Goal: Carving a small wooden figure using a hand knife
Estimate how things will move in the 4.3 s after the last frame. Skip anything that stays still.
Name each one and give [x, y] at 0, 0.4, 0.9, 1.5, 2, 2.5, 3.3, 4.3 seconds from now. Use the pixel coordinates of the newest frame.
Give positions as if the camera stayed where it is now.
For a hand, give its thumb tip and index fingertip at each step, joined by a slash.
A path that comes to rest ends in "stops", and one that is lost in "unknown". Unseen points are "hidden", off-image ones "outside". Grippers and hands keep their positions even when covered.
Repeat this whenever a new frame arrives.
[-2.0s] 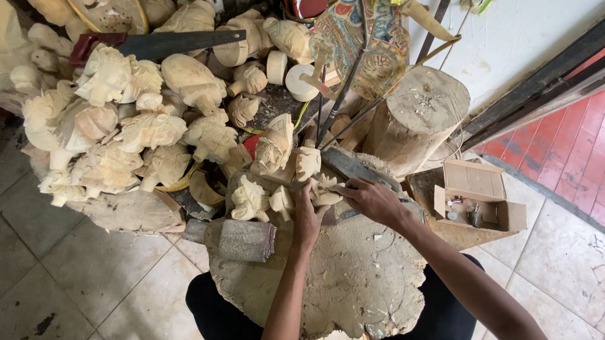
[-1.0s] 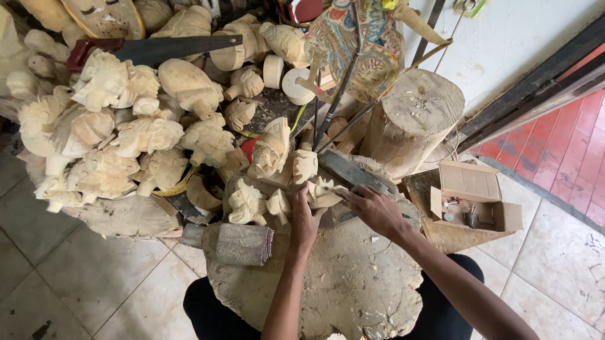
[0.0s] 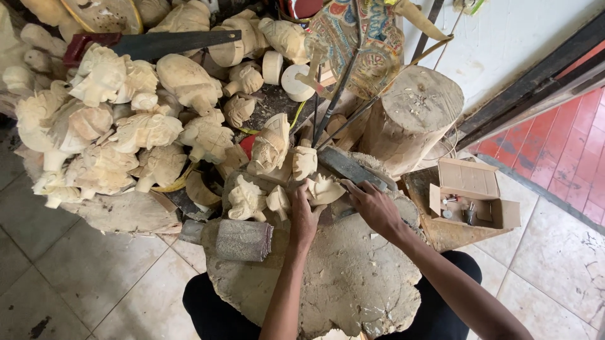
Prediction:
carving knife: [349, 187] [349, 186] [349, 185] [345, 189] [340, 194] [340, 189] [330, 184] [335, 192]
right hand: [354, 199]/[346, 185] [353, 197]/[346, 186] [353, 197]/[345, 184] [348, 203]/[339, 187] [347, 206]/[337, 196] [344, 201]/[336, 189] [339, 193]/[334, 192] [339, 200]/[329, 194]

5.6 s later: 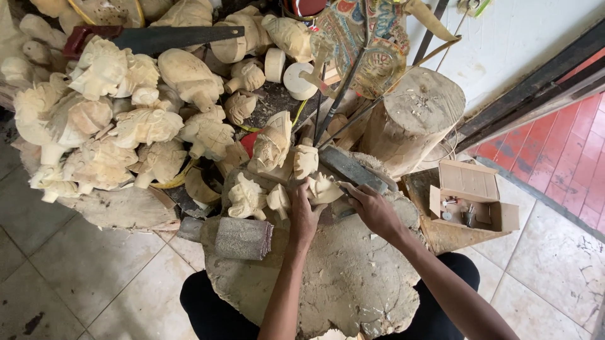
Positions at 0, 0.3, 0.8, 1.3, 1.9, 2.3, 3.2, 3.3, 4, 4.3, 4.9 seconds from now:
carving knife: [348, 189] [345, 188] [348, 186] [344, 190] [344, 189] [348, 187] [343, 193] [343, 196] [360, 183] [355, 191] [347, 194]
right hand: [352, 202]/[344, 186] [350, 201]/[343, 185] [350, 197]/[344, 181] [349, 203]/[343, 187] [348, 200]/[343, 185] [350, 198]/[344, 182] [351, 210]/[344, 191] [348, 210]/[341, 193] [361, 193]/[357, 173] [354, 202]/[351, 184] [351, 206]/[344, 196]

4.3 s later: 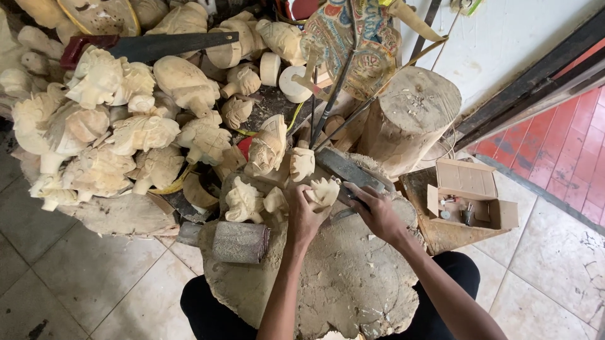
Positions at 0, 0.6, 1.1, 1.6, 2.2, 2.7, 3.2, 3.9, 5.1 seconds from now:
carving knife: [351, 193] [343, 196] [340, 194] [337, 196] stops
left hand: [332, 210]/[311, 190] [323, 211]/[310, 182] [328, 205]/[310, 181] [330, 205]/[309, 180] stops
right hand: [350, 204]/[346, 185] [348, 208]/[341, 198] [345, 208]/[337, 196] [344, 210]/[333, 198] [343, 211]/[336, 203] [345, 213]/[338, 209] [349, 211]/[341, 207] [346, 211]/[337, 202] [339, 210]/[333, 204]

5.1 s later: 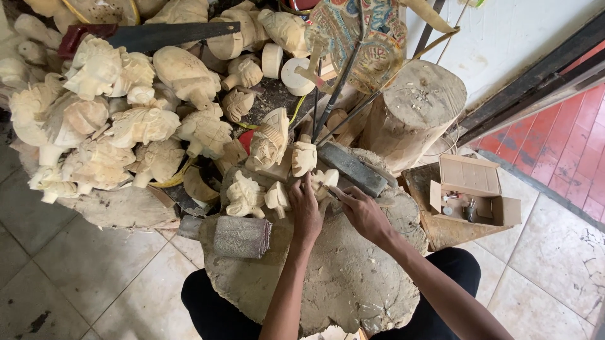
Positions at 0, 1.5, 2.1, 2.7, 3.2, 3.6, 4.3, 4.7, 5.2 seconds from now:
right hand: [341, 207]/[336, 200] [346, 204]/[336, 194] [347, 199]/[340, 188] [342, 209]/[333, 198] [343, 209]/[335, 203] [342, 210]/[336, 204] [344, 207]/[336, 193] stops

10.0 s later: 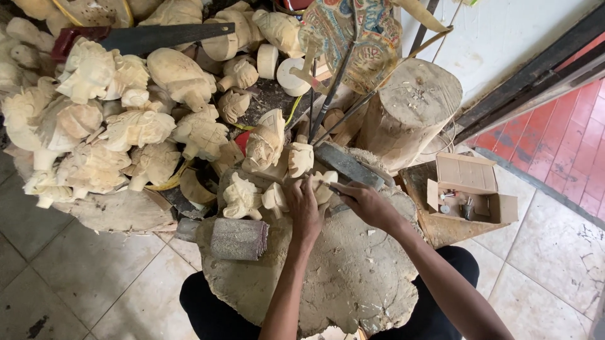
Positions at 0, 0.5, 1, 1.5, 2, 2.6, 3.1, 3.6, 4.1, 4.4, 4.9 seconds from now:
carving knife: [334, 188] [334, 191] [332, 192] [333, 193] [335, 190] [337, 186] [340, 184] [343, 183] [345, 187] [345, 186] [354, 183]
right hand: [343, 201]/[336, 193] [342, 203]/[336, 193] [337, 204]/[331, 194] [336, 207]/[331, 195] [340, 201]/[333, 187] [341, 197]/[334, 184] [345, 193]/[336, 180] [344, 193]/[332, 180] [350, 195]/[338, 182] [351, 198]/[340, 184] [351, 193]/[343, 182]

